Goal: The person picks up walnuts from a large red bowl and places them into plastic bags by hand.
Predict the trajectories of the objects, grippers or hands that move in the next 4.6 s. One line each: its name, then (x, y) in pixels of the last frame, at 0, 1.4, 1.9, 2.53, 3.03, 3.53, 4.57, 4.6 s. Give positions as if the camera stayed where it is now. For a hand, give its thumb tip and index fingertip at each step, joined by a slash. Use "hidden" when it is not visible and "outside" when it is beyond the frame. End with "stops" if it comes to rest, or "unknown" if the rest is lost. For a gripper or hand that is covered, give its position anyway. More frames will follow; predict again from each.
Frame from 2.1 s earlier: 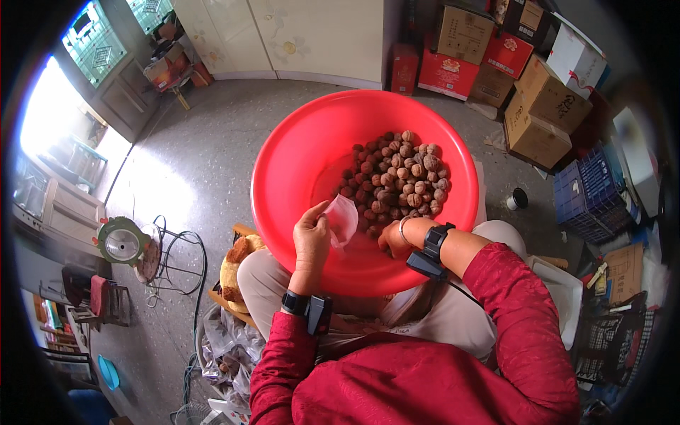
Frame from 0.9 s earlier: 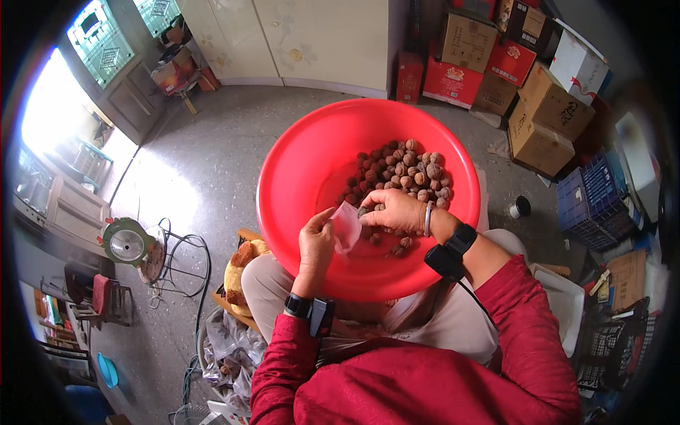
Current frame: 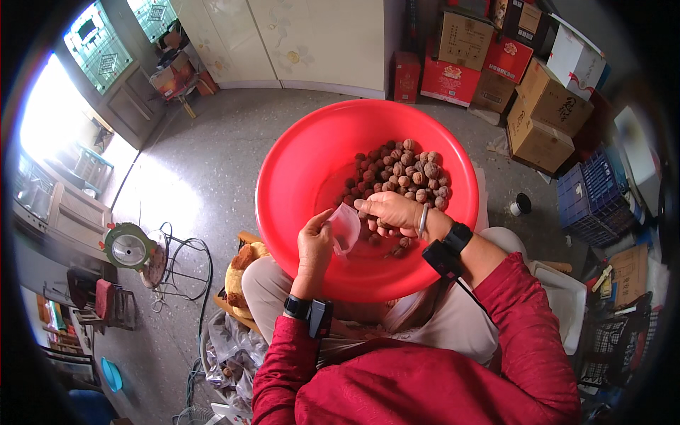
brown walnut: (362, 214) (348, 221) hidden hidden hidden hidden hidden hidden
right hand: (359, 202)/(364, 219) (349, 210)/(355, 214) (394, 258)/(387, 244) (406, 265)/(399, 258) (381, 237)/(390, 231) (353, 212)/(354, 215) stops

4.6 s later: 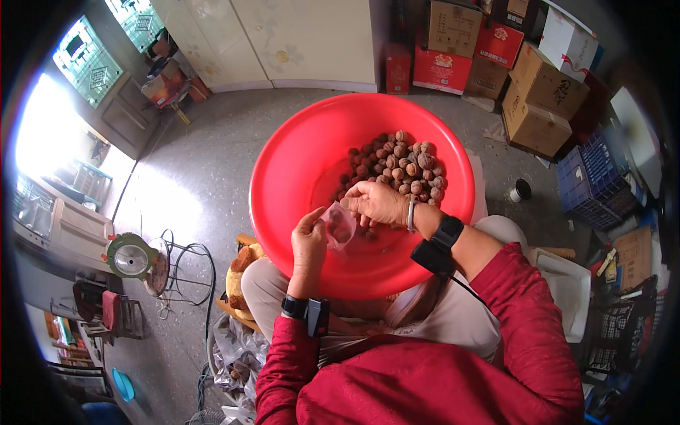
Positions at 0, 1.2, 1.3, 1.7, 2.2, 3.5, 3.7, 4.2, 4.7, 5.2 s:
small clear plastic bag: (339, 225) (331, 224) (333, 223) (344, 226) (347, 229) (347, 230) (354, 236) (347, 231) stops
left hand: (320, 219)/(324, 210) (311, 218)/(313, 208) (313, 216)/(315, 207) (327, 218)/(328, 208) (329, 219)/(331, 215) (330, 220)/(332, 219) (338, 224)/(339, 218) (420, 256)/(421, 251) (434, 267)/(427, 268) (443, 274)/(429, 268)
right hand: (343, 205)/(347, 207) (377, 254)/(364, 247) (381, 258)/(373, 253) (403, 253)/(404, 254) (378, 221)/(371, 223) (359, 221)/(369, 216) (367, 227)/(368, 225) (368, 222)/(367, 221) (364, 217)/(364, 211) (362, 215)/(364, 210)

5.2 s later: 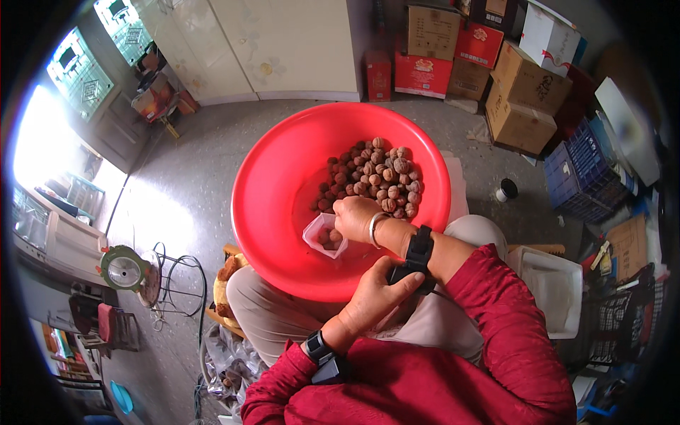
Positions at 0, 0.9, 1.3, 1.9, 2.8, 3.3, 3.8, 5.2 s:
small clear plastic bag: (325, 236) (331, 236) (325, 237) (327, 239) (335, 236) (333, 236) (331, 230) (342, 241)
left hand: (419, 276)/(406, 271) (310, 227)/(295, 222) (309, 226)/(311, 230) (312, 226)/(314, 230) (381, 266)/(379, 271) (395, 257)/(400, 260) (354, 246)/(344, 246) (322, 237)/(319, 240)
right hand: (340, 222)/(342, 217) (341, 221)/(343, 223) (332, 223)/(341, 223) (325, 221)/(324, 212) (348, 227)/(348, 227) (349, 227)/(348, 223) (342, 226)/(346, 223) (389, 244)/(389, 244)

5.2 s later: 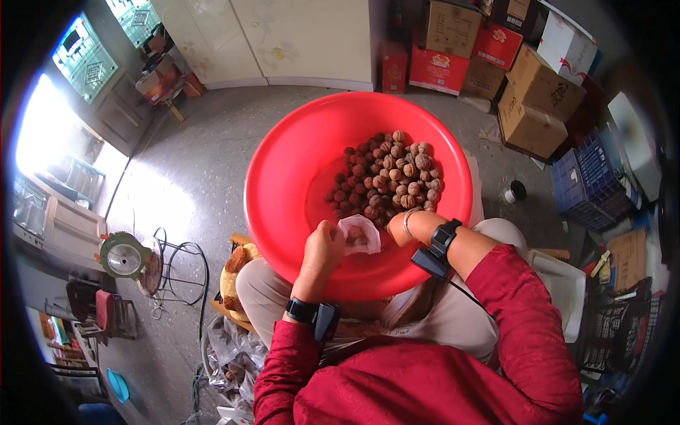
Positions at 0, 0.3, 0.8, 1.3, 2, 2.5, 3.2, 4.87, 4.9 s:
right hand: (403, 240)/(402, 239) (369, 215)/(366, 210) (410, 154)/(413, 151) (421, 167)/(423, 153) (363, 209)/(362, 193) (412, 169)/(412, 164) (391, 215)/(383, 213) (395, 196)/(382, 192) (395, 196)/(384, 192)

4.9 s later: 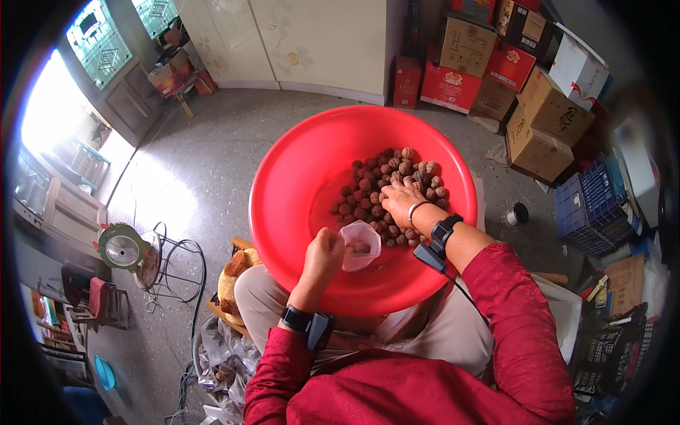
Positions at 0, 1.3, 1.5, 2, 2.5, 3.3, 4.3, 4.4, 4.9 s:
brown walnut: hidden (369, 196) (357, 224) hidden hidden hidden hidden hidden hidden
right hand: (399, 213)/(389, 208) (375, 215)/(371, 208) (372, 232)/(364, 227) (407, 212)/(408, 199) (410, 221)/(411, 214) (368, 220)/(369, 207) (376, 253)/(375, 250) (377, 253)/(374, 251) (421, 200)/(420, 192)

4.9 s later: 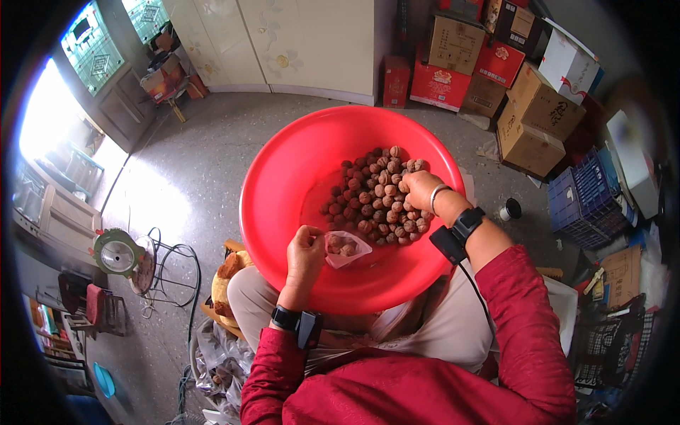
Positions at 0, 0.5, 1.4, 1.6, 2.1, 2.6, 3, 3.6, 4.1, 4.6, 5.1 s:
small clear plastic bag: (345, 249) (348, 248) (345, 246) (343, 244) (354, 251) (362, 248) (340, 222) (176, 346) (246, 371) (244, 361) (245, 359)
left hand: (320, 236)/(321, 235) (322, 235)/(323, 234) (321, 232)/(322, 229) (323, 233)/(317, 222) (341, 246)/(340, 244) (356, 245)/(352, 240) (323, 224)/(316, 222) (169, 353)/(170, 354) (239, 372)/(240, 373) (230, 368)/(237, 368) (240, 372)/(242, 375)
right hand: (410, 198)/(409, 190) (412, 205)/(411, 200) (365, 252)/(366, 238) (364, 241)/(364, 236) (367, 240)/(365, 238) (370, 236)/(369, 234) (381, 201)/(381, 194) (390, 198)/(388, 195) (392, 205)/(391, 201) (390, 212)/(389, 209) (388, 217)/(388, 214)

